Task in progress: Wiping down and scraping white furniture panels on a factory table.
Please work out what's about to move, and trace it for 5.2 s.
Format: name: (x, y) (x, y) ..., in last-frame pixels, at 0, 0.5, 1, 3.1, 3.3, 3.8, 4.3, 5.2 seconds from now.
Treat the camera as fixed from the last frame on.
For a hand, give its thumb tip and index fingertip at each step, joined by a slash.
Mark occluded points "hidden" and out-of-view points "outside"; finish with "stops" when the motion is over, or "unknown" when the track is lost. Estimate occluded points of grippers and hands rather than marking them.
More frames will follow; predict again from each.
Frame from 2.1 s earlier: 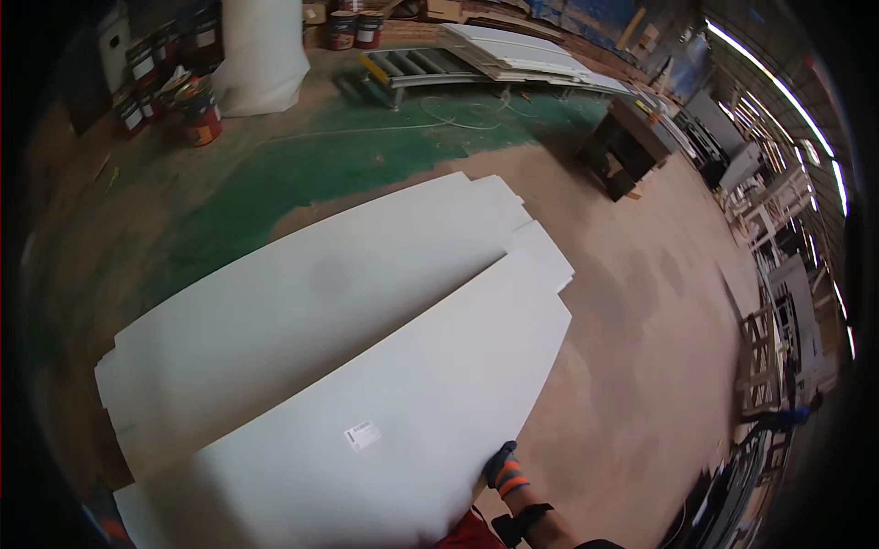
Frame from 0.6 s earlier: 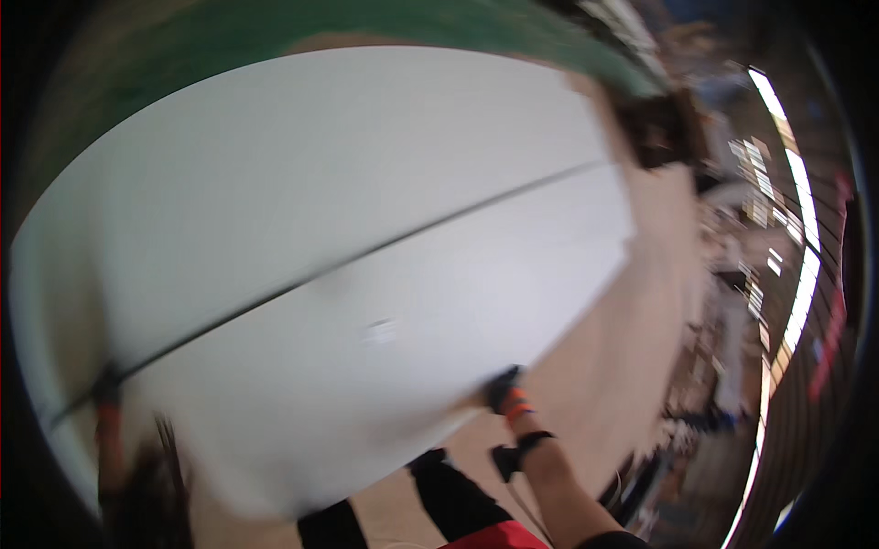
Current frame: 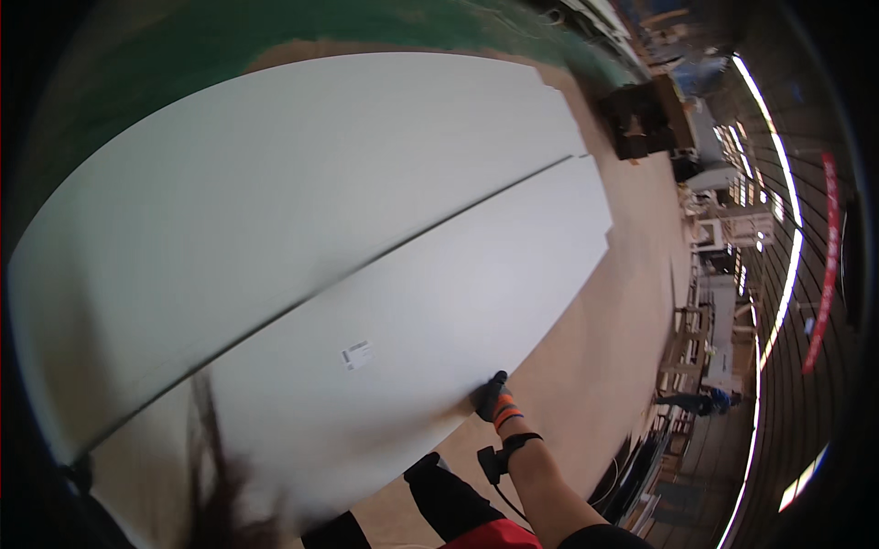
long white panel with label: (378, 360) (360, 368) (354, 365) (503, 218) stops
right hand: (495, 368)/(473, 379) (482, 379)/(459, 390) (444, 405)/(456, 399) (411, 519)/(372, 517) outside (710, 468)/(706, 449) (732, 389)/(734, 384) (681, 295)/(676, 289)

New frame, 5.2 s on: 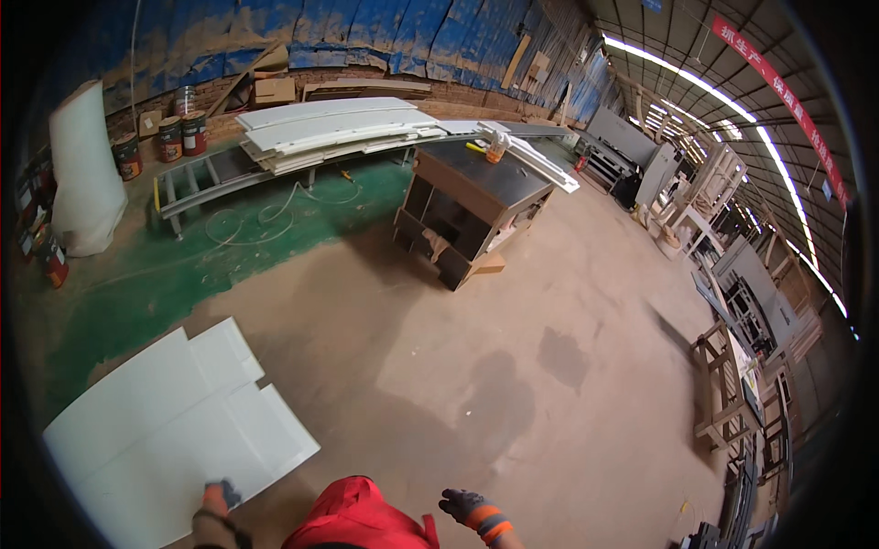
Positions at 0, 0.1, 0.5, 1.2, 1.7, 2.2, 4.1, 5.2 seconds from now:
long white panel with round hinge holes: (343, 125) (343, 125) (343, 125) (343, 125) (343, 125) (343, 125) (318, 114) (327, 138)
left hand: (235, 487)/(233, 487) (216, 494)/(219, 500) (303, 372)/(304, 376) (285, 291)/(286, 296) (259, 242)/(265, 244) (273, 157)/(276, 161) (258, 148)/(262, 159) (282, 204)/(281, 203)
right hand: (439, 510)/(439, 498) (446, 471)/(446, 462) (457, 403)/(453, 409) (424, 285)/(424, 291) (359, 191)/(359, 194) (372, 203)/(370, 206) (320, 144)/(318, 148) (323, 163)/(327, 173)

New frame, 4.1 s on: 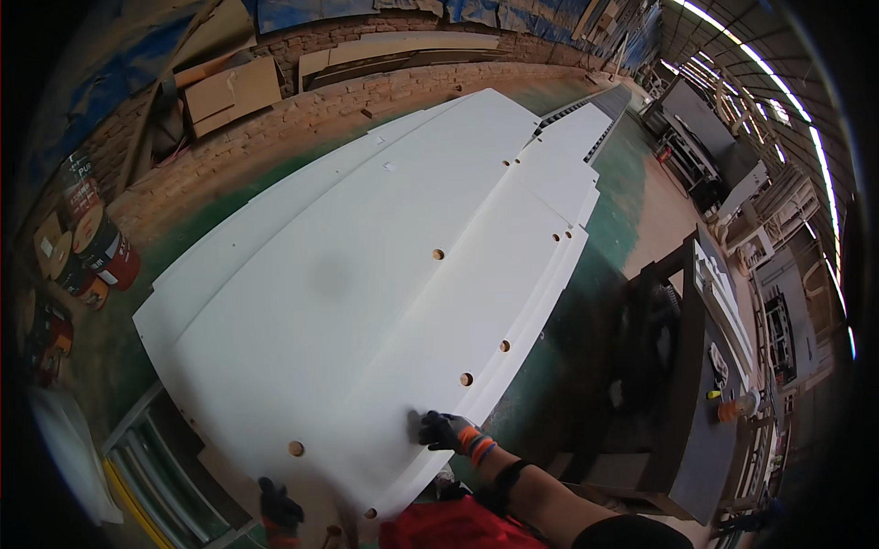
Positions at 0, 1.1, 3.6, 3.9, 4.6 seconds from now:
long white panel with round hinge holes: (371, 247) (428, 374) (403, 462) (432, 446) (505, 479)
left hand: (264, 483)/(283, 480) outside outside outside/(273, 546) (220, 527)/(220, 519)
right hand: (426, 422)/(420, 421) (471, 515)/(475, 510) (533, 375)/(513, 379) (552, 355)/(541, 360) (565, 384)/(541, 380)

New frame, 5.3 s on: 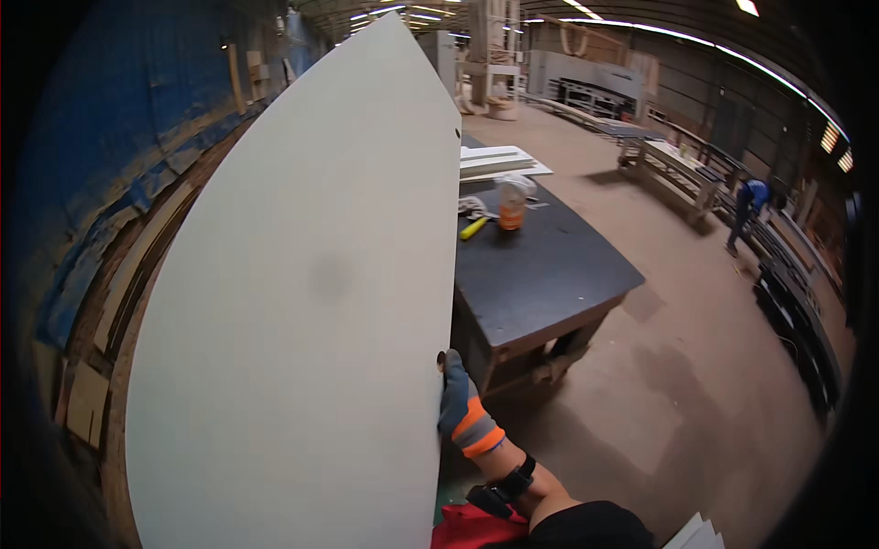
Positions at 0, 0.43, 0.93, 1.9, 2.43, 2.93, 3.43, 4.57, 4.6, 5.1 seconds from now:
long white panel with round hinge holes: (302, 439) (440, 391) (494, 398) (499, 393) (499, 382) (513, 366) (511, 332) stops
white cloth: (515, 187) (515, 187) (515, 187) (515, 187) (515, 187) (515, 187) (515, 187) (570, 197) (577, 207) (605, 276)
left hand: (181, 519)/(190, 526) (209, 444)/(219, 461) (262, 357)/(268, 384) (355, 300)/(344, 318) (372, 286)/(361, 301) (384, 275)/(372, 288) (435, 248)/(427, 235) (471, 229)/(455, 220) (465, 224)/(449, 216) (473, 219)/(455, 215)
right hand: (454, 350)/(421, 353) (613, 334)/(586, 331) (660, 356)/(638, 357) (664, 326)/(647, 327) (658, 319)/(641, 321) (654, 315)/(641, 321) (619, 246)/(621, 248) (582, 187)/(563, 186) (587, 198)/(570, 198) (621, 259)/(605, 264)

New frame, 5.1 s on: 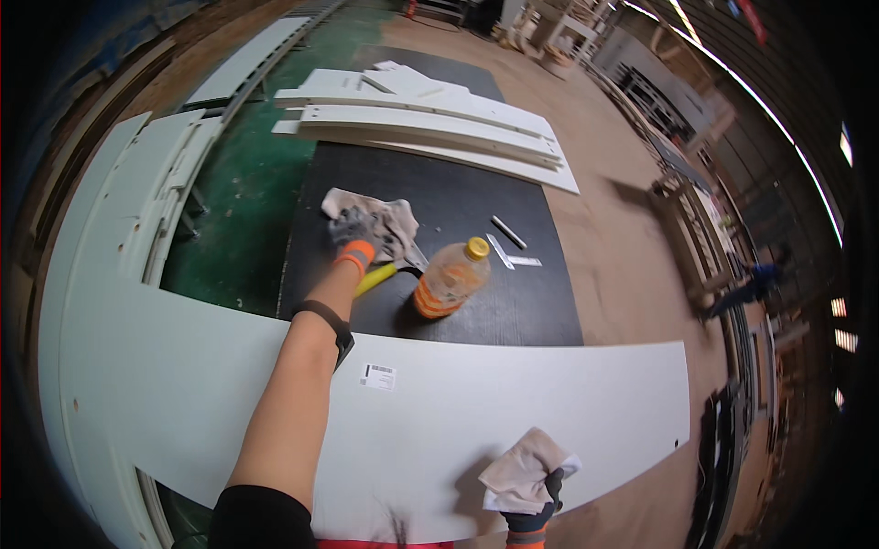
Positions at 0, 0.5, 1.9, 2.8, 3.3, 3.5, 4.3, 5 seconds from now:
white cloth: (527, 471) (544, 472) (658, 500) (674, 508) (683, 485) (684, 484) (682, 486) (699, 431)
stained beige rag: (378, 220) (340, 335) (571, 409) (655, 497) (683, 409) (682, 436) (667, 482) outside
left hand: (391, 231)/(369, 210) (291, 326)/(295, 289) (528, 433)/(550, 399) (647, 493)/(654, 491) (666, 430)/(672, 415) (669, 451)/(675, 439) (658, 480)/(668, 479) (400, 548)/(377, 543)
right hand: (566, 472)/(543, 449) (580, 472)/(560, 450) (678, 506)/(670, 492) (690, 511)/(683, 503) (698, 488)/(691, 479) (699, 487)/(692, 478) (698, 489)/(690, 480) (718, 430)/(707, 420)

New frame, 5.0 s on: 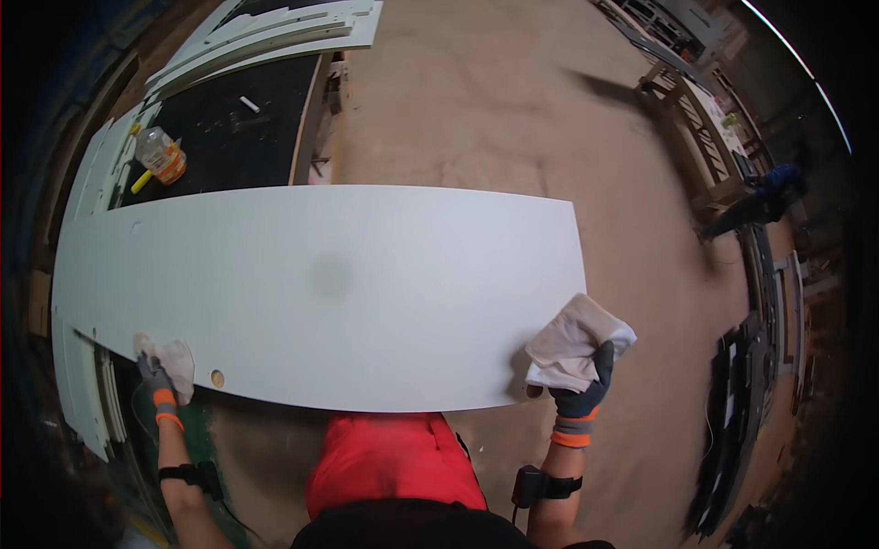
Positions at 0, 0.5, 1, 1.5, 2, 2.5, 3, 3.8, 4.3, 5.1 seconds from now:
white cloth: (577, 343) (485, 336) (543, 339) (517, 364) (529, 210) (556, 418) (534, 247) (217, 216) (358, 177) (301, 204)
stained beige rag: (168, 365) (387, 200) (420, 171) (411, 168) (411, 166) (422, 162) (225, 228) (133, 218) stops
plastic bottle with orange label and yellow cap: (161, 154) (161, 154) (161, 154) (161, 154) (161, 154) (161, 154) (161, 154) (161, 154) (185, 150) (229, 135)
left hand: (159, 355)/(147, 343) (363, 233)/(378, 210) (410, 177)/(411, 161) (398, 174)/(394, 159) (396, 169)/(395, 154) (405, 184)/(409, 169) (237, 261)/(239, 243) (152, 199)/(125, 189) (197, 160)/(186, 144) (237, 149)/(253, 142)
right hand: (613, 349)/(592, 324) (478, 358)/(508, 324) (521, 361)/(555, 344) (502, 382)/(532, 356) (500, 209)/(529, 195) (571, 415)/(559, 411) (528, 258)/(544, 238) (217, 232)/(218, 203) (384, 168)/(365, 160) (328, 195)/(304, 182)

